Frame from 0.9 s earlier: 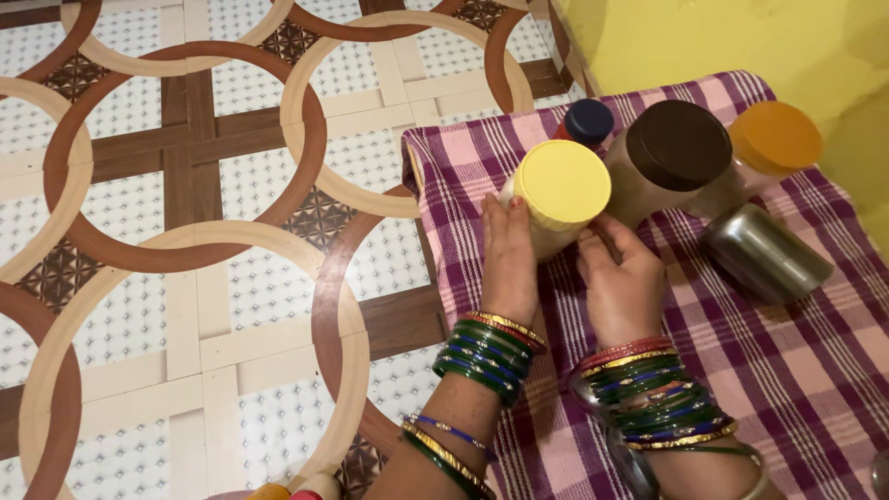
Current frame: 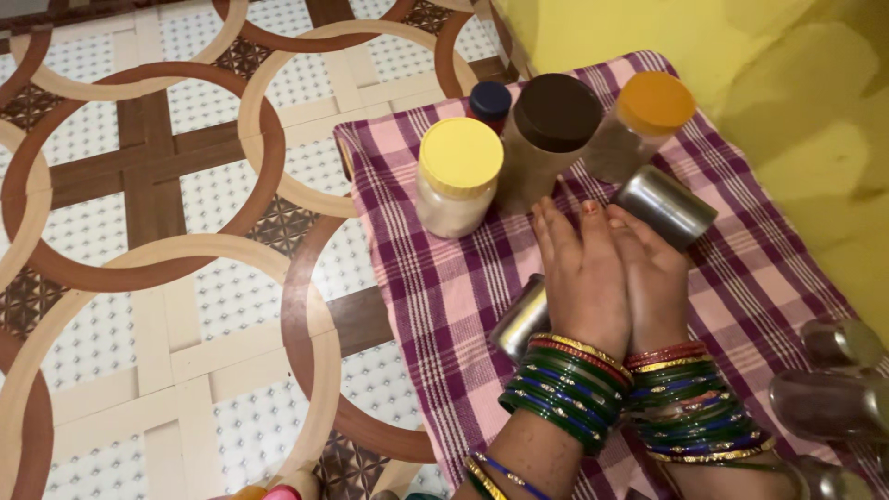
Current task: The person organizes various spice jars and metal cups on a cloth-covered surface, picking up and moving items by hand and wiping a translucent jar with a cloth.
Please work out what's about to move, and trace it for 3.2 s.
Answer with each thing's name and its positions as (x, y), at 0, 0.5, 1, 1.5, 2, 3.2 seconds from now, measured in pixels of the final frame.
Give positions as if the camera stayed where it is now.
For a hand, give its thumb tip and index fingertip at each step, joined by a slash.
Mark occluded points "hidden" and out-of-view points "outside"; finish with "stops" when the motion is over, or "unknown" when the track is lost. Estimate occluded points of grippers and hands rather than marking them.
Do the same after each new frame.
steel cup: (664, 207) (632, 206) (628, 198) (627, 208) (640, 216) (450, 437)
left hand: (588, 202)/(543, 198) (617, 196)/(562, 211) (617, 195)/(574, 217) (585, 205)/(591, 229) (591, 211)/(592, 222) (440, 333)/(428, 292)
right hand: (617, 228)/(607, 212) (624, 210)/(643, 185) (616, 206)/(644, 176) (620, 201)/(650, 183) (642, 209)/(655, 194) (541, 336)/(529, 292)

